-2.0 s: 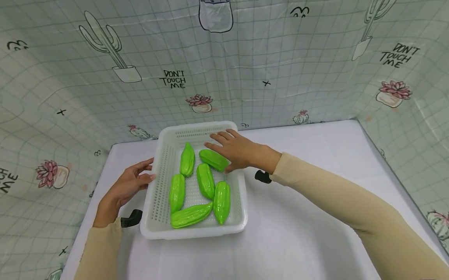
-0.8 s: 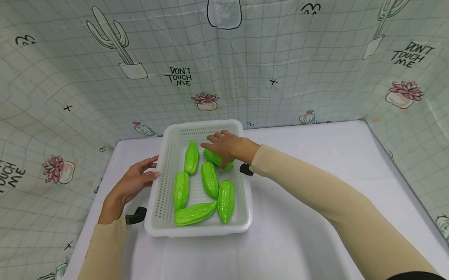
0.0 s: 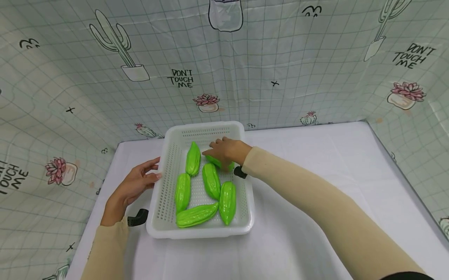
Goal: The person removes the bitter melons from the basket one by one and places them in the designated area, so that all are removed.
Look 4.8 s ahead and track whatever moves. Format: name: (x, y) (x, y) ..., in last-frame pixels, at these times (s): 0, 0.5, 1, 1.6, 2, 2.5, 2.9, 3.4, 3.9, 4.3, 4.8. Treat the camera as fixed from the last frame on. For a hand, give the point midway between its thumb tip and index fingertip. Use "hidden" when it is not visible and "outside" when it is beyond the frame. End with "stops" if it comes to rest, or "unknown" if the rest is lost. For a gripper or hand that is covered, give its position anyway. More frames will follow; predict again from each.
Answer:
green bitter melon: (217, 161) (218, 162) (218, 162) (218, 158) (216, 154) (235, 140) (255, 140) (277, 143) (287, 151) (288, 155) (288, 157)
right hand: (216, 163) (219, 165) (219, 165) (219, 161) (216, 155) (233, 141) (252, 140) (273, 143) (282, 151) (284, 154) (284, 155)

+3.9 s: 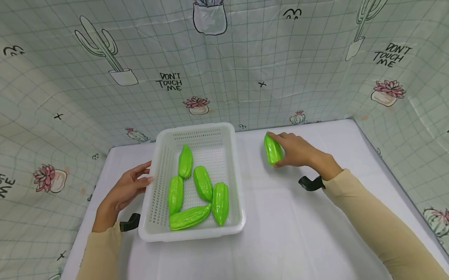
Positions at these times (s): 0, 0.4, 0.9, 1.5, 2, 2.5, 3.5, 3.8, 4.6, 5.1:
right hand: (272, 150) (274, 153) (274, 154) (273, 154) (274, 155) (272, 152) (243, 158) (232, 161) (211, 171) (204, 175)

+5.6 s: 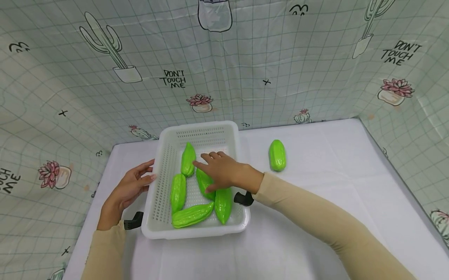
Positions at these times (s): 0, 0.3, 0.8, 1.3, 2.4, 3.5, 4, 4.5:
green bitter melon: (205, 182) (205, 182) (204, 183) (203, 182) (204, 174) (248, 151) (270, 151) (284, 154)
right hand: (201, 177) (200, 178) (201, 182) (203, 185) (204, 178) (245, 156) (266, 154) (280, 157)

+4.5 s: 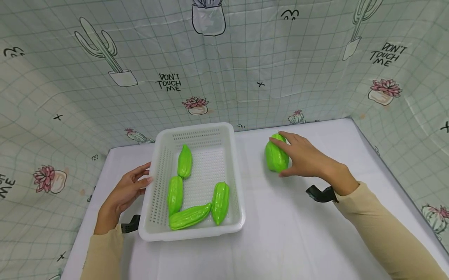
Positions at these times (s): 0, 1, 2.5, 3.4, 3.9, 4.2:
green bitter melon: (279, 153) (292, 154) stops
right hand: (275, 157) (288, 157) (285, 157) (272, 158) (260, 166) (251, 170)

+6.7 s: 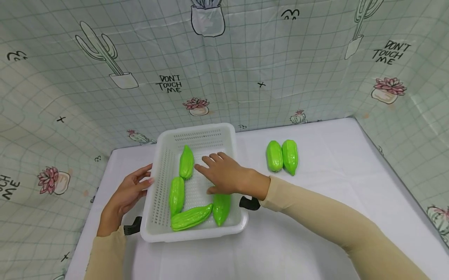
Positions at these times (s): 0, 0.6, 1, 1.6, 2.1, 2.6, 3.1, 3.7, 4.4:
green bitter melon: (187, 163) (187, 163) (187, 163) (187, 163) (185, 163) (186, 162) (189, 166) (193, 164) (207, 155)
right hand: (203, 179) (195, 170) (191, 169) (189, 166) (187, 167) (186, 167) (189, 170) (194, 169) (208, 162)

